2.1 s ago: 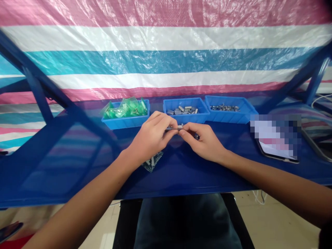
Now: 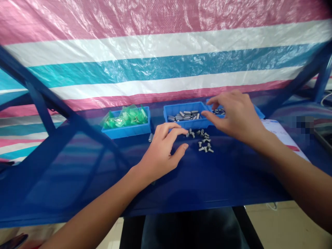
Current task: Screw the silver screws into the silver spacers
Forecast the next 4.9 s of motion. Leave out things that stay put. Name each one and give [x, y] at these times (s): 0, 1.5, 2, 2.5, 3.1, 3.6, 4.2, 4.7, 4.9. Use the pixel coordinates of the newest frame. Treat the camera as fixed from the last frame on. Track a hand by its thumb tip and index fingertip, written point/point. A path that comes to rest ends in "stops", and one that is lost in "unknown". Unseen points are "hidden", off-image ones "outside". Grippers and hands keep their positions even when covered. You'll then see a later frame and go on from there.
small plastic bag of metal parts: [155, 174] [155, 174] [155, 174] [155, 174] [155, 174] [144, 186] [147, 145] [179, 143] [187, 138]
silver spacer: hidden [194, 129] [187, 138] [186, 138] hidden hidden hidden hidden hidden
left hand: [185, 144]/[188, 133] [186, 143]/[191, 134] [189, 138]/[191, 141] [183, 141]/[186, 138] [173, 138]/[173, 137] [143, 213]/[156, 184] [151, 146]/[148, 143] [170, 150]/[184, 154] [173, 150]/[179, 147]
right hand: [203, 114]/[205, 106] [198, 130]/[193, 128] [190, 140]/[186, 138] [187, 138]/[184, 137] [225, 103]/[223, 99] [205, 118]/[204, 112] [192, 133]/[190, 129] [189, 148]/[185, 129] [193, 142]/[194, 144]

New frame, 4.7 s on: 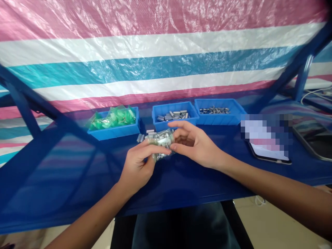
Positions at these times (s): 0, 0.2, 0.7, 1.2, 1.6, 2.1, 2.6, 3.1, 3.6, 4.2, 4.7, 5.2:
small plastic bag of metal parts: [160, 144] [167, 139] [148, 138] [100, 105] [100, 112] [107, 115] stops
bunch of loose silver spacers: [146, 135] [146, 135] [146, 135] [146, 135] [146, 135] [146, 135] [146, 135] [159, 141] [174, 138] [165, 140] [160, 137] [160, 137]
left hand: [154, 151]/[168, 154] [156, 151]/[162, 148] [145, 140]/[143, 139] [100, 104]/[95, 103] [97, 110]/[98, 109] [119, 103]/[116, 108] [135, 134]/[132, 120] [162, 155]/[158, 141] [178, 148]/[175, 137] [165, 141]/[173, 131] [191, 185]/[201, 192] [185, 172]/[192, 177]
right hand: [171, 148]/[168, 130] [176, 143]/[176, 144] [176, 147]/[166, 150] [173, 149]/[167, 147] [172, 151]/[167, 148] [169, 152]/[165, 150] [171, 150]/[167, 146] [183, 137]/[179, 131] [183, 139]/[177, 134] [169, 151]/[167, 150] [164, 150]/[167, 149] [173, 136]/[172, 134]

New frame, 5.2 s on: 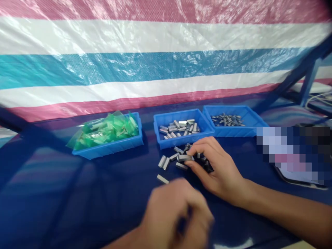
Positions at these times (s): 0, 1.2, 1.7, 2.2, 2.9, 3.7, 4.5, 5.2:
silver spacer: [185, 158] [194, 165] [196, 166] [197, 166] hidden hidden hidden hidden
silver spacer: hidden hidden hidden hidden [185, 160] [192, 174] [194, 167] [190, 170]
left hand: [234, 246]/[235, 240] [192, 167]/[188, 167] [192, 168]/[189, 168] [188, 171]/[189, 172] [179, 175]/[190, 167] [195, 170]/[189, 156] [193, 175]/[189, 162] [196, 176]/[190, 172]
right hand: [190, 161]/[190, 160] [199, 169]/[197, 167] [200, 170]/[199, 169] [203, 170]/[201, 170] [205, 136]/[206, 118] [197, 182]/[184, 168] [198, 173]/[201, 177] [196, 173]/[197, 181]

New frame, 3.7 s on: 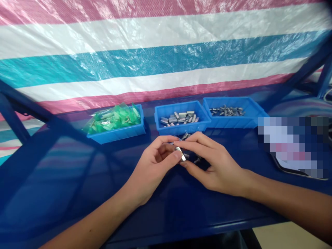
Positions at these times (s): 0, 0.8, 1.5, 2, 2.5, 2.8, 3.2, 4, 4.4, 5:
silver spacer: [181, 154] [182, 148] [180, 151] [184, 151] [184, 151] [192, 129] hidden hidden hidden hidden
left hand: [182, 150]/[180, 140] [180, 154]/[178, 144] [184, 156]/[179, 153] [182, 151]/[181, 165] [180, 156]/[182, 152] [177, 155]/[178, 139] [172, 157]/[172, 155] [176, 166]/[194, 163] [179, 149]/[180, 162] [178, 161]/[185, 156]
right hand: [185, 161]/[173, 148] [187, 154]/[189, 157] [184, 153]/[186, 161] [191, 155]/[190, 157] [188, 157]/[184, 155] [192, 135]/[188, 131] [186, 149]/[182, 138] [185, 153]/[193, 168] [186, 155]/[184, 154] [190, 153]/[192, 166]

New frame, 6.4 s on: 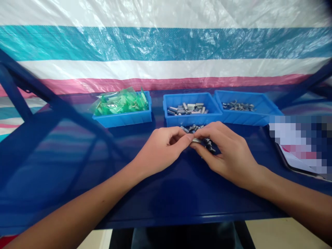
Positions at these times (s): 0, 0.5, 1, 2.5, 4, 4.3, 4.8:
silver spacer: [196, 140] [195, 132] [194, 139] [176, 99] hidden hidden hidden
silver spacer: hidden hidden hidden [189, 138] [193, 141] [196, 140] [194, 135]
left hand: [195, 136]/[189, 147] [189, 140]/[194, 136] [194, 136]/[190, 140] [179, 108]/[180, 100] [197, 133]/[189, 155] [199, 137]/[189, 156] [193, 140]/[192, 139]
right hand: [196, 143]/[194, 142] [199, 136]/[202, 151] [197, 143]/[199, 155] [194, 146]/[189, 137] [202, 145]/[197, 149] [206, 136]/[197, 139] [201, 136]/[204, 149]

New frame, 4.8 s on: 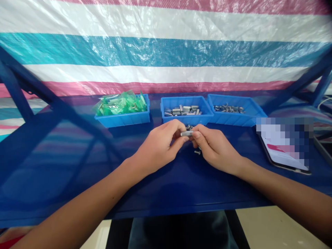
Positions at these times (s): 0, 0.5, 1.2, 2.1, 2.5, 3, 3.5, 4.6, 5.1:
silver spacer: [187, 133] [188, 135] [192, 133] [204, 116] hidden hidden hidden hidden hidden
silver spacer: hidden hidden hidden hidden [175, 134] [182, 134] [189, 130] [190, 134] [184, 134]
left hand: [186, 138]/[185, 137] [185, 140]/[184, 140] [192, 133]/[188, 141] [176, 128]/[178, 125] [161, 136]/[162, 130] [177, 138]/[180, 134] [186, 132]/[186, 133] [190, 135]/[189, 131] [188, 140]/[187, 127]
right hand: [193, 133]/[195, 146] [194, 129]/[196, 149] [194, 133]/[196, 145] [205, 123]/[205, 117] [208, 110]/[208, 99] [187, 137]/[184, 136] [189, 136]/[191, 132] [193, 129]/[198, 145] [189, 132]/[197, 149]

